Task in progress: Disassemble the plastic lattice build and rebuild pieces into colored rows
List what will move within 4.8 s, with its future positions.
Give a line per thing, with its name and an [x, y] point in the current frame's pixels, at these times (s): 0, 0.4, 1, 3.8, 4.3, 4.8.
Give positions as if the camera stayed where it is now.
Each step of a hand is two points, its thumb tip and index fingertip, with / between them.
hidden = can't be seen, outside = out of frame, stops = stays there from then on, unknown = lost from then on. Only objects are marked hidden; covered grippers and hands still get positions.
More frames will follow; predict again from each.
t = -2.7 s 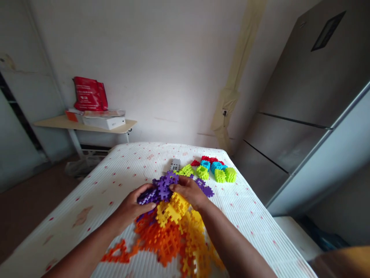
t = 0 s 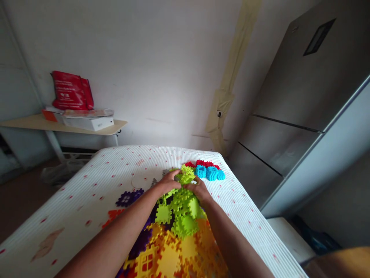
bunch of lime green lattice pieces: [183, 199] [166, 196] [149, 235] [168, 229] stops
bunch of light blue lattice pieces: [210, 173] [210, 173] [210, 173] [200, 183] [194, 188] [166, 206]
bunch of red lattice pieces: [203, 164] [203, 164] [203, 164] [197, 169] [193, 168] [179, 172]
left hand: [185, 180]/[184, 173] [161, 194]/[165, 177] [133, 241]/[144, 226] [195, 189]/[196, 169] [190, 191]/[192, 166] [161, 189]/[160, 173]
right hand: [184, 184]/[186, 177] [169, 199]/[171, 181] [179, 216]/[171, 213] [201, 171]/[199, 173] [192, 176]/[187, 175] [174, 176]/[171, 176]

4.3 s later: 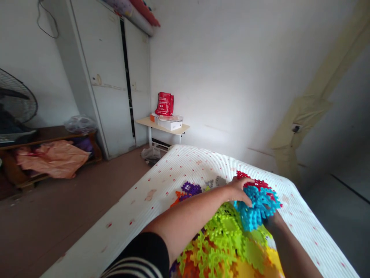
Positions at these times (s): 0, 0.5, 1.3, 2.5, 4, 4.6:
pile of colorful plastic lattice pieces: [220, 246] [220, 246] [220, 246] [204, 222] [202, 242] [210, 225]
bunch of light blue lattice pieces: [257, 207] [233, 210] [224, 211] [227, 214] [227, 214] [239, 207]
bunch of red lattice pieces: [257, 185] [244, 184] [222, 186] [211, 188] [210, 170] [210, 170]
left hand: [251, 208]/[254, 183] [225, 192]/[223, 177] [193, 194]/[195, 189] [204, 183]/[202, 172] [149, 255]/[161, 242] [184, 256]/[198, 223]
right hand: [254, 193]/[246, 190] [238, 186]/[232, 184] [227, 184]/[230, 187] [214, 178]/[221, 177] outside [233, 277]/[244, 240]

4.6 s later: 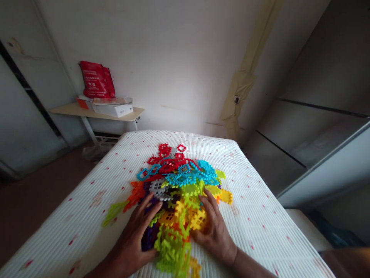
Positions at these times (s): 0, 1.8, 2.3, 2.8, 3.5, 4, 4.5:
pile of colorful plastic lattice pieces: [175, 199] [177, 180] [177, 188] [177, 193] [176, 196] [177, 187] [175, 183]
left hand: [151, 238]/[159, 204] [149, 162]/[149, 160] [161, 173]/[158, 167] [171, 175]/[167, 163] [169, 171]/[168, 170] [155, 144]/[153, 141] [167, 145]/[166, 142]
right hand: [196, 229]/[202, 198] [218, 165]/[220, 162] [195, 169]/[200, 166] [185, 166]/[188, 163] [177, 162]/[177, 153] [216, 151]/[217, 152] [189, 148]/[190, 144]

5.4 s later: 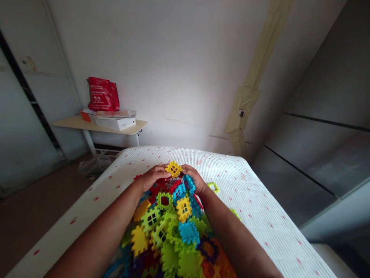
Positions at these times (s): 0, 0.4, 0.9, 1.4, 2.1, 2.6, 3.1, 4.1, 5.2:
pile of colorful plastic lattice pieces: [171, 222] [168, 240] [173, 262] [174, 250] [177, 239] [172, 241] [174, 232] [160, 236] [151, 238]
left hand: [172, 174]/[174, 177] [157, 218]/[163, 217] outside outside [160, 262]/[172, 238] [154, 208]/[151, 197] [131, 178]/[136, 172] [138, 192]/[145, 188] [142, 201]/[144, 183]
right hand: [183, 172]/[181, 170] [175, 236]/[170, 211] outside/[227, 264] outside [180, 272]/[177, 226] [195, 196]/[198, 182] [232, 194]/[229, 188] [177, 203]/[173, 191] unknown

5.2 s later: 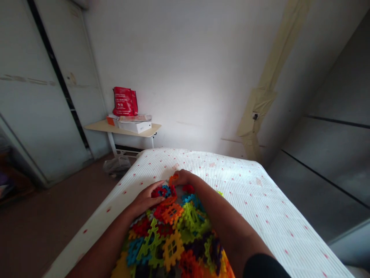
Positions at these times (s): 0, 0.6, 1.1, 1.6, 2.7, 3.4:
pile of colorful plastic lattice pieces: [171, 232] [175, 235] [184, 234] [181, 239] [178, 239] [177, 236]
left hand: [164, 197]/[164, 181] [160, 194]/[166, 188] [173, 205]/[179, 200] [155, 194]/[158, 192] [138, 203]/[144, 198] [152, 205]/[156, 196]

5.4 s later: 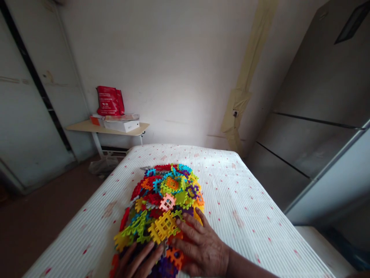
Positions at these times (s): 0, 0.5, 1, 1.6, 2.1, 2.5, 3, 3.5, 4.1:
pile of colorful plastic lattice pieces: [163, 210] [164, 208] [164, 211] [166, 210] [163, 212] [163, 211] [164, 205] [164, 202] [163, 210]

